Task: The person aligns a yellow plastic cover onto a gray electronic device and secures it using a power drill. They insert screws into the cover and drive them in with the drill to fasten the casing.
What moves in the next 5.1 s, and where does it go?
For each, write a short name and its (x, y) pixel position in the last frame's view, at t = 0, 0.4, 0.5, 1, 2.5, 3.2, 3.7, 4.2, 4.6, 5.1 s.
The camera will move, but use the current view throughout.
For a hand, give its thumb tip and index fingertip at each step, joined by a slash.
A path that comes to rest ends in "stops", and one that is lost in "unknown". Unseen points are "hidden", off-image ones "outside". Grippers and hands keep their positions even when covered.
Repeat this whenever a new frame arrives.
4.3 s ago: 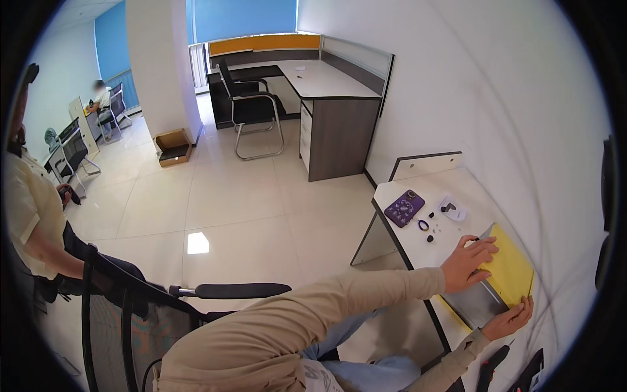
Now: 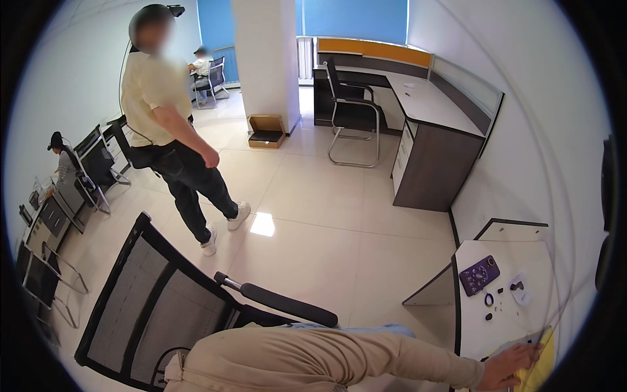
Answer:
yellow cover: (540, 365) (536, 375) (535, 372) (534, 375) stops
gray metal device: (509, 355) outside outside outside outside outside stops
left hand: outside/(526, 371) (513, 382)/(520, 368) (514, 385)/(521, 371) (503, 383)/(527, 361) (511, 372)/(534, 347) (518, 362)/(534, 345) (522, 350)/(536, 333) (522, 348)/(531, 336) stops

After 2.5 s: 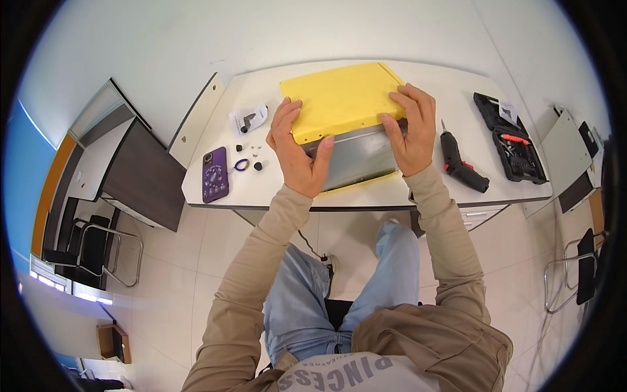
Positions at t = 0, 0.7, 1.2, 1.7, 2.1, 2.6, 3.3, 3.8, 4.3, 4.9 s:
left hand: (326, 137)/(297, 109) (309, 131)/(293, 109) (289, 130)/(276, 109) (283, 133)/(279, 116) (277, 135)/(277, 116) (278, 137)/(275, 115) (282, 135)/(274, 115) unknown
right hand: (378, 115)/(393, 96) (416, 113)/(402, 94) (409, 117)/(398, 92) (403, 120)/(400, 88) (397, 125)/(400, 93) (393, 125)/(403, 101) (389, 126)/(401, 105) (385, 126)/(402, 107) (385, 120)/(404, 103) (389, 119)/(406, 99)

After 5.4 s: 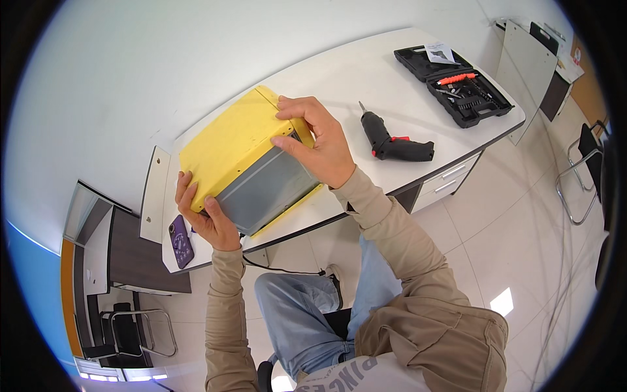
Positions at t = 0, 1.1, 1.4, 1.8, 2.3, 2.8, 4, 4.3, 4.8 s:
gray metal device: (266, 189) (275, 185) (275, 183) (275, 184) (274, 184) (274, 184) (271, 183) (272, 184) (216, 173)
left hand: (205, 197)/(195, 183) (239, 172)/(235, 151) (238, 170)/(233, 149) (239, 170)/(233, 150) (239, 170)/(231, 150) (238, 170)/(231, 148) (248, 168)/(238, 151) (257, 163)/(246, 146) (267, 161)/(252, 139)

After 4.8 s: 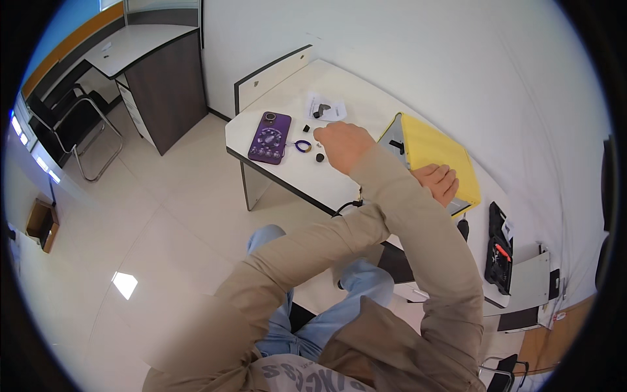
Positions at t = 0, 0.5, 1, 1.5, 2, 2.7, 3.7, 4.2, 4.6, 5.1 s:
yellow cover: (438, 155) (445, 158) (444, 157) (446, 156) (446, 157) (447, 161) (456, 167) stops
gray metal device: (400, 154) (402, 154) (402, 152) (405, 153) (403, 153) (433, 195) (446, 207) (441, 211) (439, 212) (432, 212)
round black rubber foot: (319, 158) hidden hidden hidden hidden hidden (416, 194) stops
left hand: (443, 198)/(455, 181) (455, 199)/(461, 184) (454, 199)/(461, 182) (456, 200)/(462, 184) (456, 199)/(461, 185) (439, 205)/(452, 181) (427, 203)/(442, 198) stops
right hand: (333, 146)/(326, 144) (329, 157)/(326, 151) (336, 150)/(333, 150) (337, 153)/(335, 152) (325, 153)/(325, 153) (441, 198)/(445, 188) (444, 205)/(442, 201) (450, 215)/(450, 208) (445, 211)/(443, 202) (447, 210)/(452, 204)

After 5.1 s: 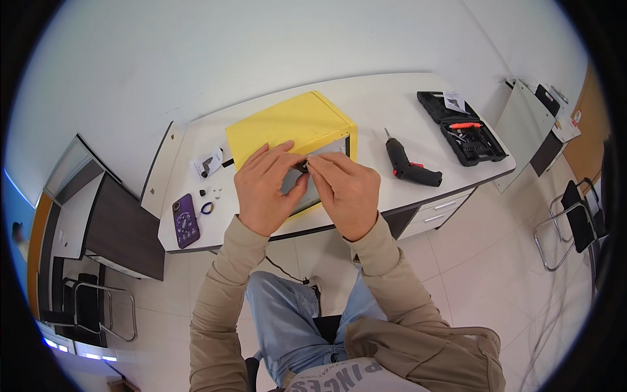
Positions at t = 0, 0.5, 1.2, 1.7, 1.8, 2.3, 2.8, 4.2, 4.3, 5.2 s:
gray metal device: (309, 181) (310, 186) (322, 177) (324, 176) (324, 175) (329, 179) (337, 177) stops
black and red power drill: (408, 167) (408, 167) (404, 164) (398, 163) (398, 164) (394, 163) (413, 162) (399, 187) stops
round black rubber foot: (303, 167) (305, 167) (302, 161) (301, 151) (300, 149) (324, 134) (337, 135) (340, 139) stops
small silver screw: (306, 166) (305, 164) (303, 161) (302, 152) (300, 149) (325, 135) (337, 135) hidden hidden hidden
left hand: (301, 174)/(300, 158) (303, 173)/(301, 159) (302, 169)/(298, 157) (298, 161)/(297, 144) (297, 159)/(298, 142) (321, 143)/(320, 129) (332, 143)/(335, 130) (335, 148)/(342, 135) stops
right hand: (315, 169)/(313, 160) (321, 170)/(319, 167) (421, 181)/(416, 154) (411, 178)/(407, 155) (410, 178)/(407, 156) (409, 182)/(406, 156) (421, 181)/(422, 159) (414, 220)/(411, 185) (415, 221)/(411, 186) (407, 223)/(408, 188)

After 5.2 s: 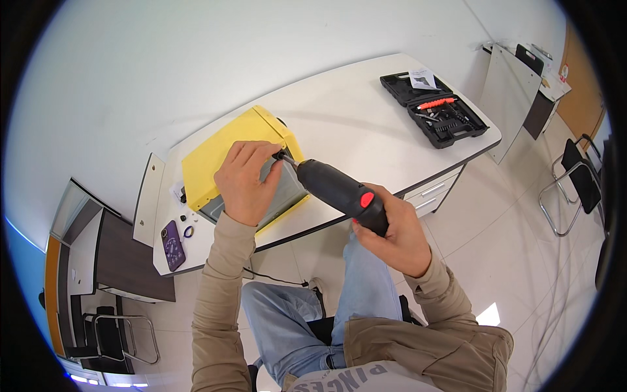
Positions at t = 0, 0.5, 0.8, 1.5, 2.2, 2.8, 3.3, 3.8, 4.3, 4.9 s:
gray metal device: (283, 194) (283, 195) (280, 196) (227, 208) (227, 208) (227, 209) (227, 209) (229, 209) (227, 209) (223, 208)
black and red power drill: (344, 194) (337, 208) (335, 212) (339, 211) (343, 210) (343, 209) (346, 209) (348, 208) (345, 208) (338, 210)
left hand: (277, 163)/(278, 150) (279, 165)/(286, 150) (278, 167)/(290, 152) (281, 169)/(292, 150) (285, 171)/(294, 150) (285, 172)/(295, 149) (286, 172)/(294, 150) (288, 171)/(295, 149) (286, 170)/(294, 149) (283, 167)/(291, 148)
right hand: (358, 230)/(355, 192) (342, 241)/(348, 205) (336, 243)/(344, 210) (337, 243)/(345, 213) (338, 241)/(349, 211) (346, 238)/(351, 208) (343, 240)/(353, 209) (346, 239)/(356, 209) (343, 239)/(353, 207) (338, 239)/(348, 207)

